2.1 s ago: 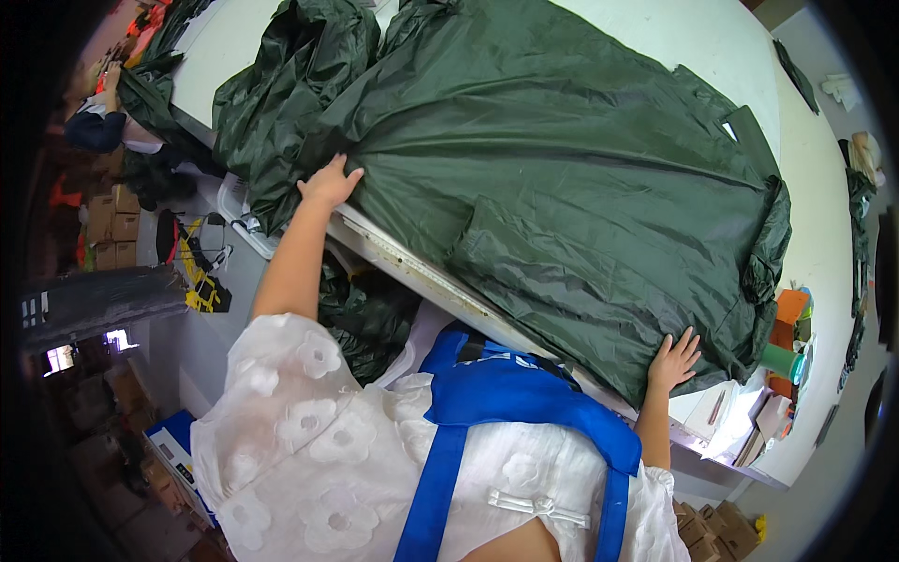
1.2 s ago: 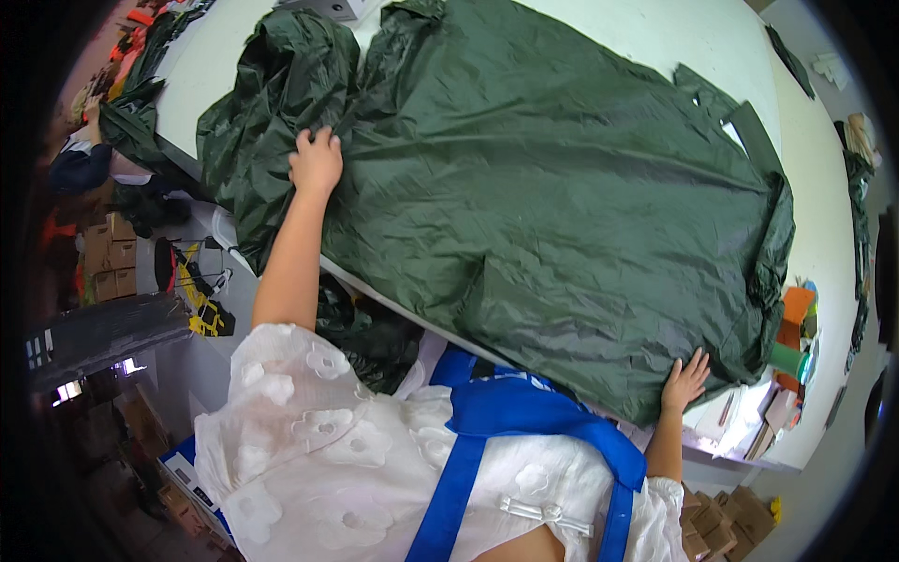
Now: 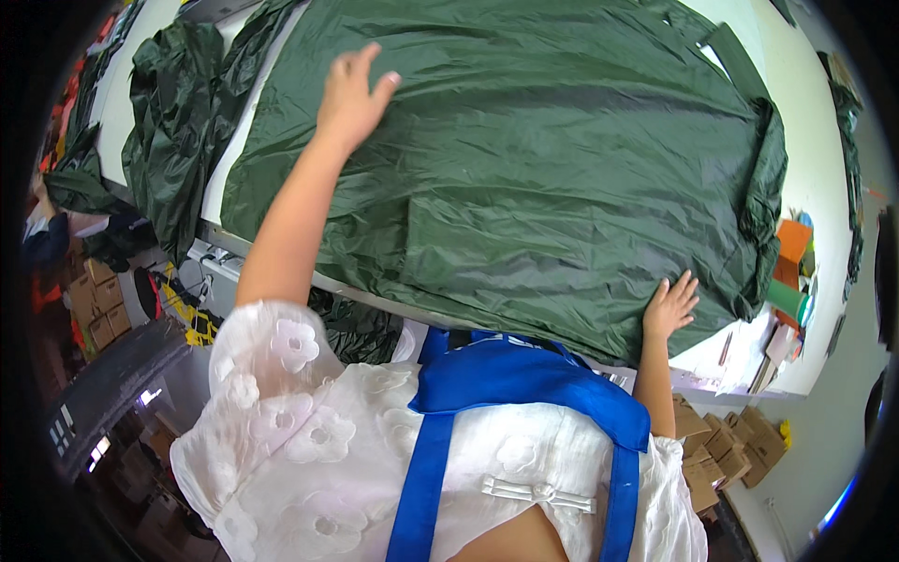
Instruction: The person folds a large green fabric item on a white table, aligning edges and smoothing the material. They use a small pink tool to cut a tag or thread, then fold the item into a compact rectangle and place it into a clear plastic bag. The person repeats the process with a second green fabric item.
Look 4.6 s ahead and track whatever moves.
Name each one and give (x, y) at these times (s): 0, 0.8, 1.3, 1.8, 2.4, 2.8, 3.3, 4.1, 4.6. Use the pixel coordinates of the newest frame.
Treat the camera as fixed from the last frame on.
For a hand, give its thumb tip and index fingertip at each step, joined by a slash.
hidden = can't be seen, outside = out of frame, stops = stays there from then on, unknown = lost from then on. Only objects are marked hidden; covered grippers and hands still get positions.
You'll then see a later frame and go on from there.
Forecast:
large dark green raincoat: (506, 162) (565, 162) (541, 145) (535, 128) (546, 122) (568, 148) (539, 162) (551, 173) (600, 180)
left hand: (394, 77)/(373, 46) (436, 138)/(433, 96) (401, 0)/outside outside outside (473, 294)/(501, 257) (321, 219)/(276, 219) (398, 120)/(368, 93) (520, 193)/(536, 161)
right hand: (664, 281)/(688, 273) (689, 258)/(714, 244) (658, 271)/(683, 250) (664, 282)/(685, 265) (663, 280)/(685, 259) (659, 263)/(681, 245) (661, 362)/(666, 343) (714, 245)/(723, 235) (737, 338)/(748, 326)

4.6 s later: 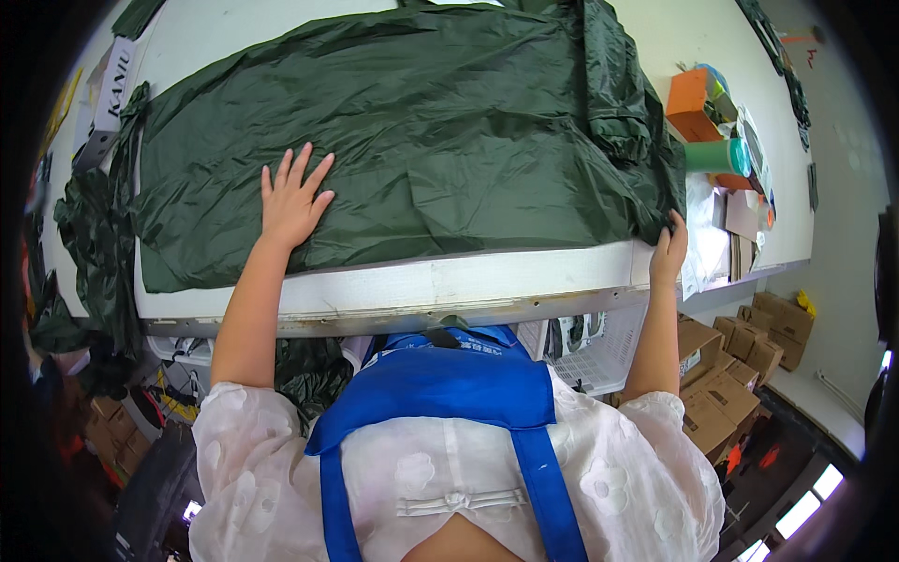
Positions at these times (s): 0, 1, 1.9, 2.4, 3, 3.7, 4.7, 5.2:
large dark green raincoat: (414, 140) (401, 165) (392, 164) (436, 164) (429, 162) (420, 182) (379, 173) (335, 168)
left hand: (328, 192)/(329, 158) (327, 217)/(326, 174) (437, 303)/(447, 255) (414, 77)/(413, 33) (347, 193)/(345, 150) (240, 151)/(240, 138) (274, 114)/(269, 80) (365, 154)/(344, 106)
right hand: (665, 229)/(673, 211) (639, 246)/(639, 225) (632, 158)/(632, 169) (561, 148)/(559, 128) (563, 201)/(576, 176) (603, 165)/(596, 152) (471, 53)/(474, 37) (427, 118)/(414, 113)

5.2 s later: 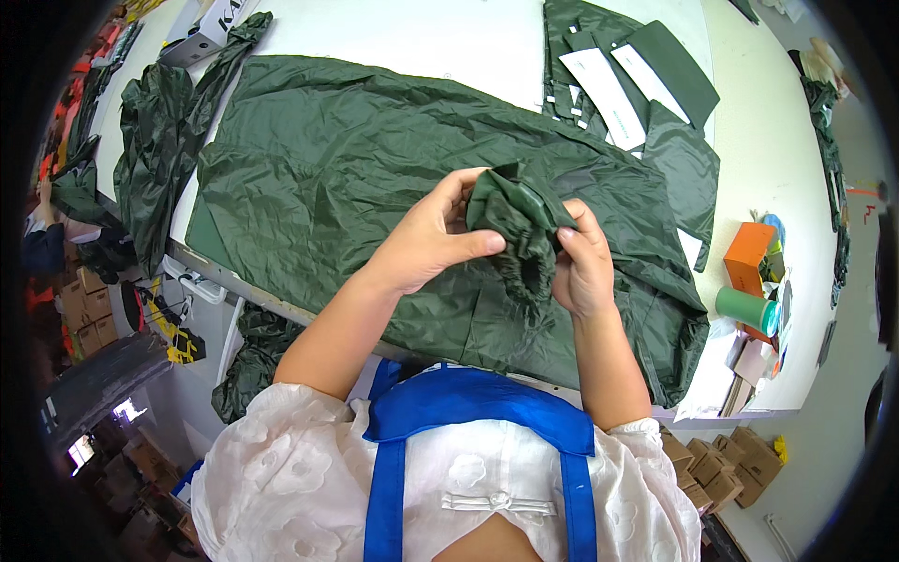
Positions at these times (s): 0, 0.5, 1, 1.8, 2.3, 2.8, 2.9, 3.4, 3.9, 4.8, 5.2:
large dark green raincoat: (442, 211) (462, 267) (447, 248) (438, 215) (440, 213) (447, 214) (438, 223) (426, 284) (459, 295) (395, 261) (395, 260)
left hand: (500, 237)/(486, 170) (472, 259)/(490, 237) (431, 220)/(419, 145) (374, 139)/(366, 137) (398, 87)/(394, 76) (389, 87)/(400, 78) (376, 90)/(380, 81) (328, 306)/(327, 284) (375, 301)/(378, 262) (385, 334)/(384, 309) (369, 332)/(361, 324)
right hand: (564, 230)/(552, 216) (568, 227)/(588, 228) (517, 225)/(531, 215) (641, 178)/(641, 170) (638, 172)/(643, 170) (659, 197)/(663, 179) (675, 221)/(681, 207) (579, 388)/(580, 378) (687, 323)/(687, 309) (449, 317)/(428, 293) (442, 339)/(403, 317)

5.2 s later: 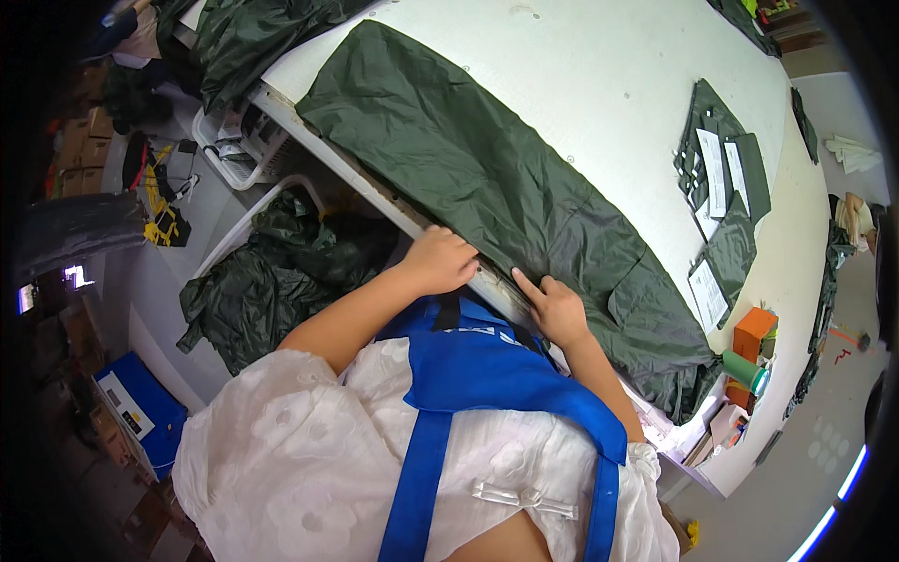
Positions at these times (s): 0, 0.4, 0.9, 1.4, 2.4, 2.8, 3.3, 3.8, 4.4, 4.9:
large dark green raincoat: (534, 214) (535, 213) (509, 178) (486, 162) (405, 132) (404, 133) (391, 111) (405, 120) (395, 111) (414, 134)
left hand: (478, 270)/(468, 260) (509, 233)/(522, 192) (356, 131)/(344, 105) (369, 76)/(370, 48) (309, 108)/(300, 107) (334, 76)/(338, 69) (344, 80)/(345, 75) (330, 118)/(341, 110) (323, 106)/(334, 92) (318, 122)/(324, 120)
right hand: (536, 304)/(517, 269) (539, 259)/(541, 227) (500, 221)/(505, 184) (511, 227)/(514, 193) (383, 65)/(363, 45) (389, 60)/(373, 50) (386, 40)/(371, 31) (380, 30)/(377, 27) (354, 90)/(356, 59) (438, 75)/(443, 63)

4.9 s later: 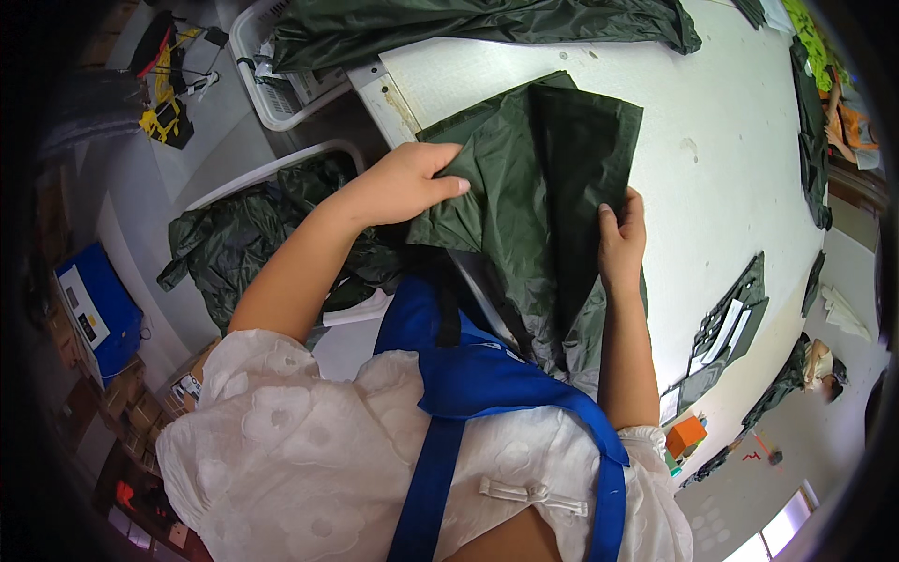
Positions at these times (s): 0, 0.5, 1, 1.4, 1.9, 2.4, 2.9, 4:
large dark green raincoat: (562, 281) (576, 262) (590, 262) (585, 259) (586, 258) (589, 258) (557, 252) (557, 271)
left hand: (458, 195)/(460, 186) (402, 181)/(416, 165) (447, 151)/(459, 144) (416, 137)/(437, 125) (419, 127)/(433, 120) (439, 82)/(438, 80) (444, 124)/(430, 107) (536, 189)/(552, 162)
right hand: (602, 206)/(610, 186) (496, 303)/(515, 251) (544, 292)/(548, 279) (520, 302)/(533, 279) (527, 294)/(542, 273) (526, 296)/(523, 264) (531, 199)/(529, 156) (593, 210)/(590, 196)

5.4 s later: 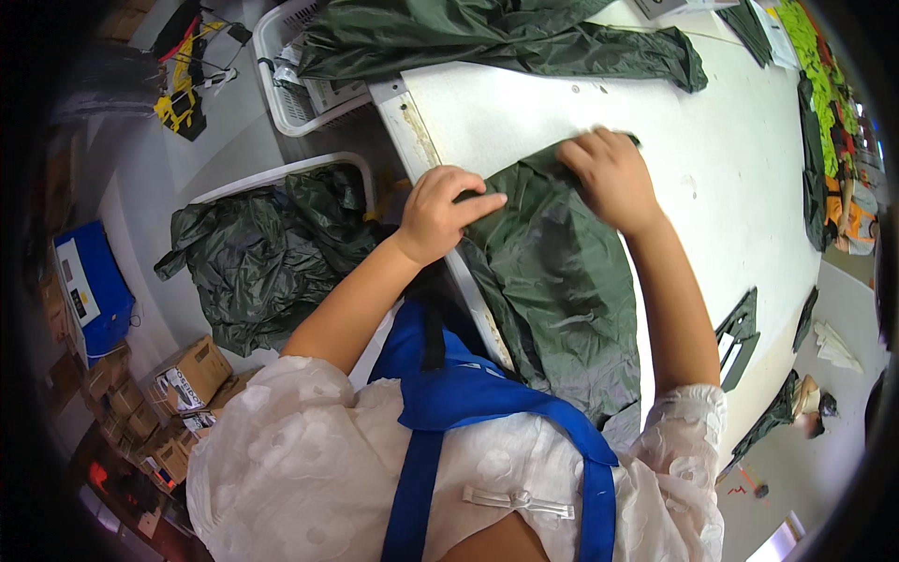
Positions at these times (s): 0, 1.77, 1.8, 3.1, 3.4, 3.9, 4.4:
large dark green raincoat: (569, 302) (568, 345) (568, 346) (573, 333) (579, 332) (586, 358) (540, 357)
left hand: (471, 209)/(503, 198) (473, 257)/(477, 259) (472, 256)/(477, 259) (507, 288)/(513, 257) (508, 255)/(538, 226) (518, 245)/(522, 237) (493, 185)/(492, 178)
right hand: (575, 171)/(568, 162) (578, 236)/(576, 253) (583, 236)/(580, 253) (576, 269)/(582, 255) (542, 267)/(554, 245) (570, 301)/(582, 287) (585, 503)/(582, 506)

